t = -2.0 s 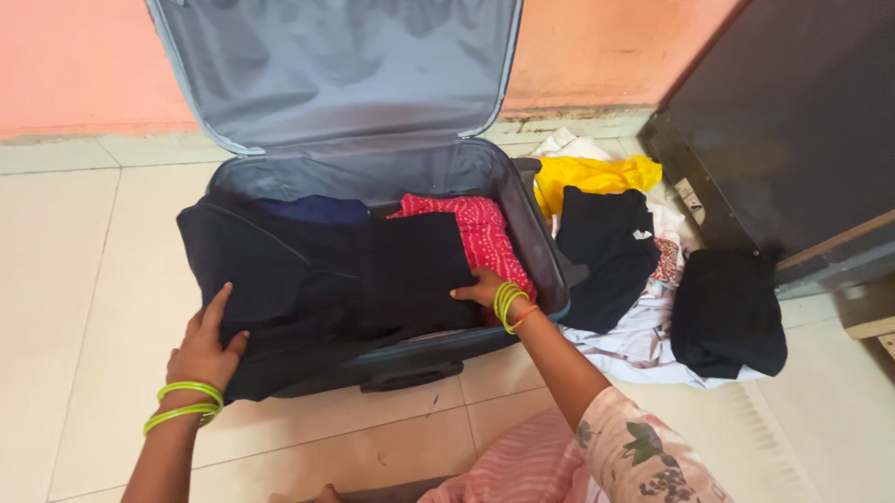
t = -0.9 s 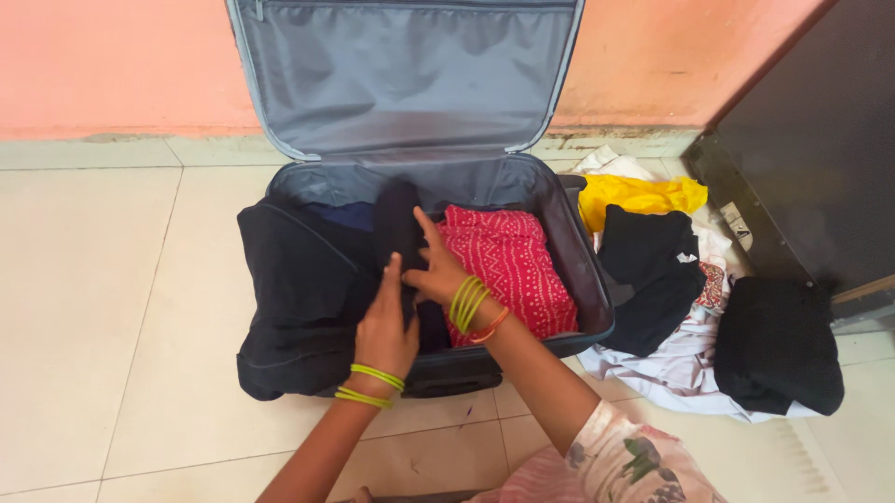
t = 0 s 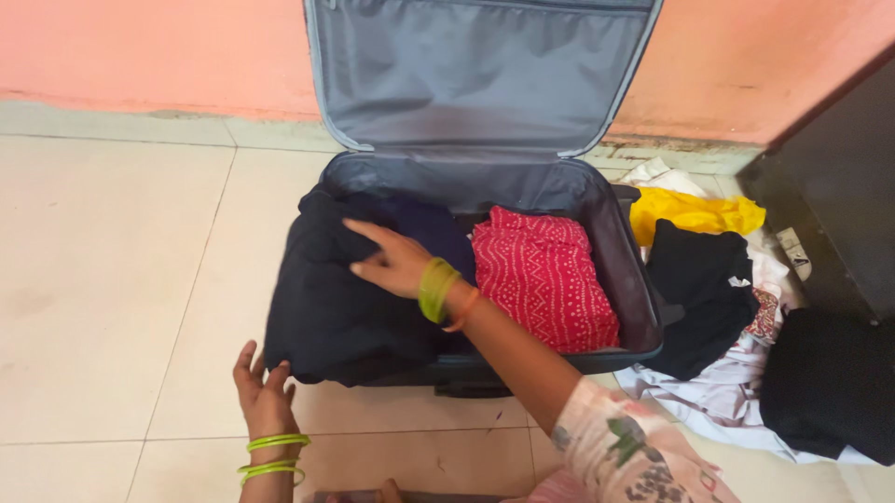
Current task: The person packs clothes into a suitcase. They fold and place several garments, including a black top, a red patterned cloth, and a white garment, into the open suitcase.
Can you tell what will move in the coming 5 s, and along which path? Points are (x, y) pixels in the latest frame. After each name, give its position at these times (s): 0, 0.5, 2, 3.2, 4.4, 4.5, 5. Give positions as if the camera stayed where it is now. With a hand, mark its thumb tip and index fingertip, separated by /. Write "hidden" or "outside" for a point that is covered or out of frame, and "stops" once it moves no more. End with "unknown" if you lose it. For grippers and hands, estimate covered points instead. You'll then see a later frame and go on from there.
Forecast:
folded black top: (350, 300) (336, 294) (545, 251) (520, 280) (537, 273) (536, 275) (529, 287)
left hand: (285, 363)/(250, 341) (276, 358)/(293, 358) (459, 205)/(472, 175) (444, 366)/(464, 320) (535, 283)/(507, 229) (546, 312)/(513, 248) (553, 330)/(506, 267)
right hand: (354, 270)/(346, 219) (424, 329)/(426, 294) (604, 185)/(606, 151) (554, 287)/(572, 242) (558, 275)/(577, 239) (544, 276)/(555, 236) (513, 280)/(526, 231)

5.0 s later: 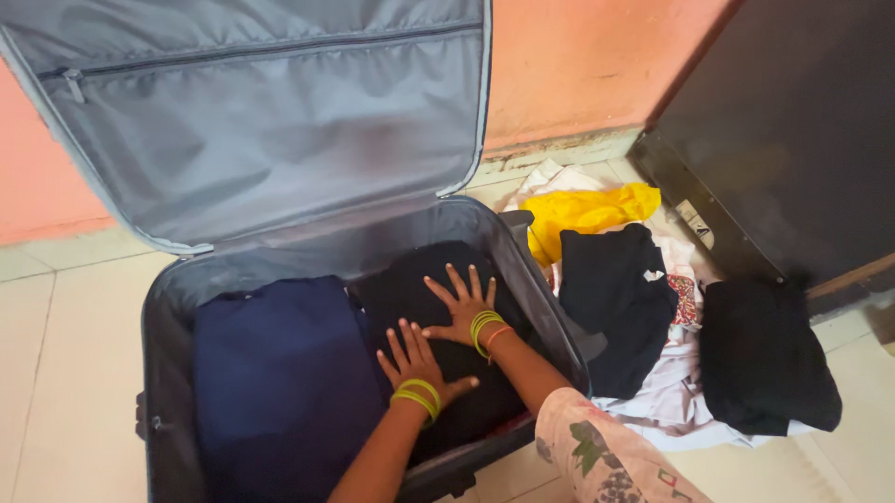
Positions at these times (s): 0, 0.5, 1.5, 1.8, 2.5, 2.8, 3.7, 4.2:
folded black top: (441, 342) (437, 323) (443, 331) (445, 339) (444, 333) (441, 331) (465, 358) (465, 358)
left hand: (476, 383)/(413, 325) (480, 406)/(421, 331) (440, 416)/(435, 361) (430, 397)/(415, 360) (434, 325)/(401, 270) (445, 357)/(398, 298) (444, 404)/(437, 400) (443, 410)/(439, 408)
right hand: (424, 336)/(427, 277) (450, 376)/(443, 301) (484, 409)/(449, 329) (480, 411)/(452, 334) (482, 405)/(449, 330) (484, 400)/(450, 326) (491, 393)/(485, 380) (598, 366)/(596, 363)

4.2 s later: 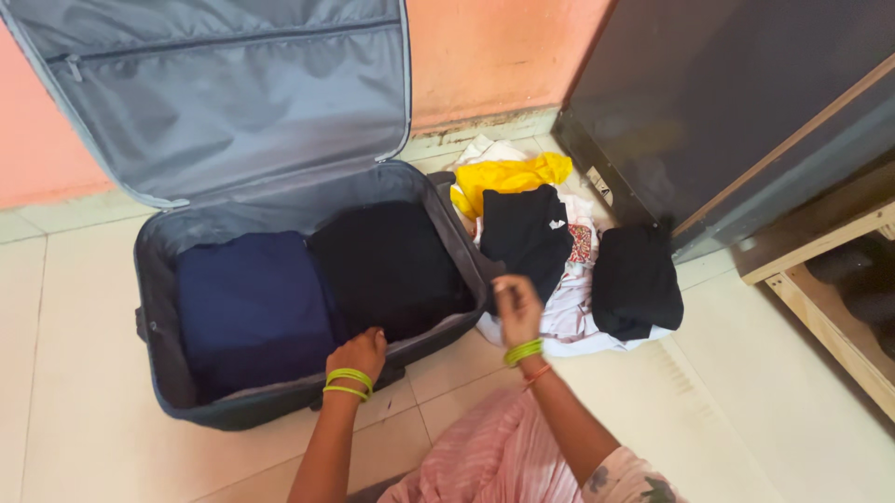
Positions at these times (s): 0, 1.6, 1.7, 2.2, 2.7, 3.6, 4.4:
black T-shirt with white tag: (526, 240) (594, 163) (621, 142) (443, 141) (307, 201) (348, 269) (253, 202)
left hand: (380, 332)/(379, 335) (372, 334)/(377, 329) (375, 336)/(378, 330) (432, 150)/(323, 62) (118, 141)/(140, 100) (364, 248)/(322, 233) (1, 69)/(38, 87)
right hand: (499, 287)/(497, 285) (671, 52)/(662, 48) outside outside (414, 142)/(390, 67) (299, 173)/(301, 85) (421, 233)/(415, 207)

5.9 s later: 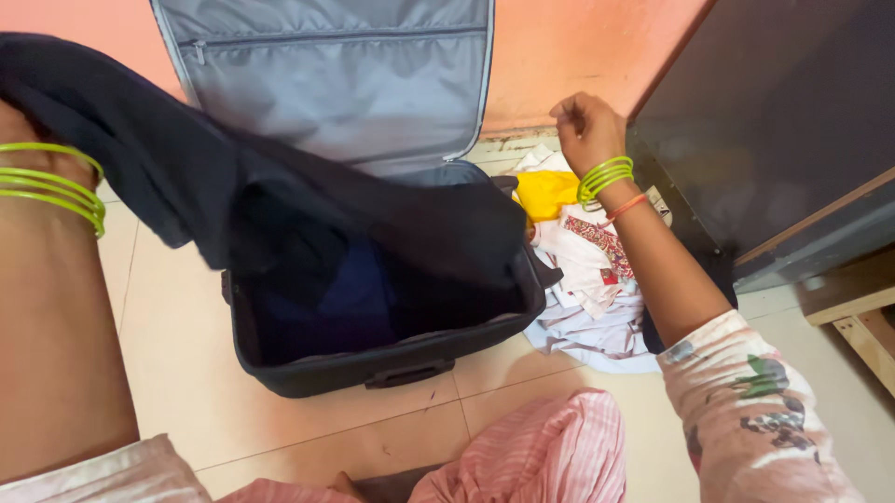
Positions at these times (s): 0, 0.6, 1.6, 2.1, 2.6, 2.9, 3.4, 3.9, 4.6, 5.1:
black T-shirt with white tag: (301, 203) (298, 177) (377, 215) (351, 163) (351, 28) (336, 186) (392, 258) (394, 247) (398, 243) (404, 245)
left hand: (17, 45)/(52, 29) (105, 17)/(128, 10) (162, 223)/(165, 211) (85, 81)/(106, 86) (50, 23)/outside (143, 236)/(129, 191) (274, 417)/(286, 427) (258, 296)/(276, 308) (299, 315)/(269, 279) (294, 309)/(276, 305)
right hand: (566, 119)/(559, 114) (354, 278)/(378, 236) (563, 157)/(549, 133) (575, 89)/(562, 70) unknown

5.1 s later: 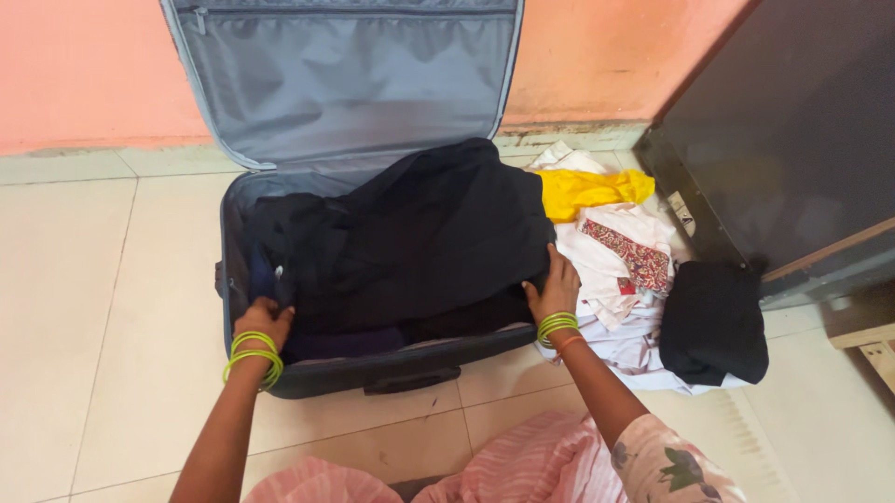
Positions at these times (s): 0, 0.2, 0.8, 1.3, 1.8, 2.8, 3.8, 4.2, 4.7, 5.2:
black T-shirt with white tag: (413, 247) (411, 244) (409, 246) (408, 246) (389, 280) (400, 201) (383, 279) (382, 276) (380, 268) (379, 278)
left hand: (291, 309)/(272, 304) (255, 283)/(246, 275) (269, 302)/(245, 294) (245, 282)/(235, 274) (187, 385)/(190, 375) (192, 171)/(188, 155) (209, 419)/(202, 407) (228, 310)/(210, 277) (228, 181)/(208, 158) (217, 182)/(184, 187)
right hand: (526, 284)/(553, 244) (528, 287)/(551, 241) (530, 287)/(534, 246) (547, 260)/(535, 240) (592, 288)/(588, 281) (589, 192)/(583, 190) (600, 317)/(584, 301) (552, 282)/(548, 267) (527, 290)/(518, 277) (527, 293)/(516, 279)

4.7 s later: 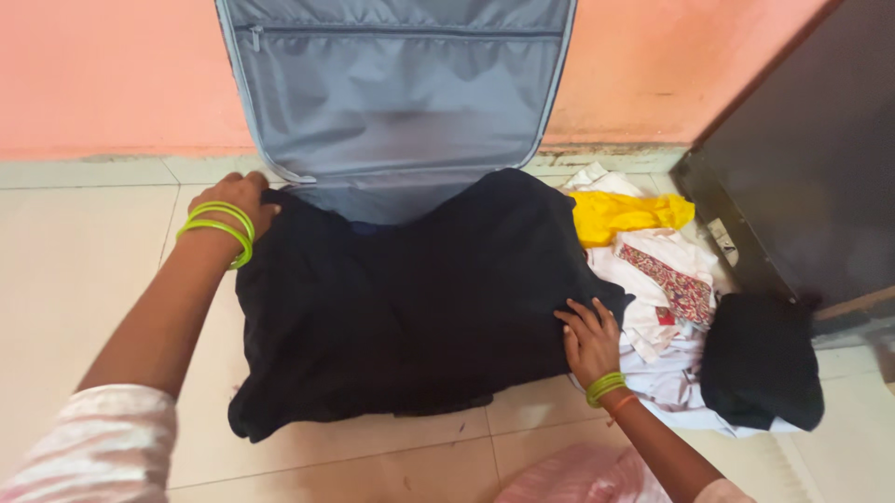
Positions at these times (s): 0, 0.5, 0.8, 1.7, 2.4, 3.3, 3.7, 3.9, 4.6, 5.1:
black T-shirt with white tag: (420, 300) (415, 309) (412, 310) (433, 314) (434, 306) (447, 323) (439, 301) (436, 302) (438, 315) (438, 321)
left hand: (277, 211)/(259, 187) (263, 207)/(231, 211) (278, 215)/(287, 209) (362, 350)/(376, 316) (312, 238)/(324, 225) (303, 295)/(318, 279) (272, 225)/(280, 212) (257, 219)/(268, 208) (281, 292)/(305, 271) (252, 284)/(244, 278)
right hand: (569, 328)/(559, 314) (568, 332)/(557, 316) (564, 329)/(553, 314) (545, 315)/(537, 288) (451, 242)/(432, 223) (516, 204)/(507, 201) (508, 185)/(510, 175) (523, 211)/(523, 191) (589, 187)/(582, 177) (619, 253)/(618, 246)

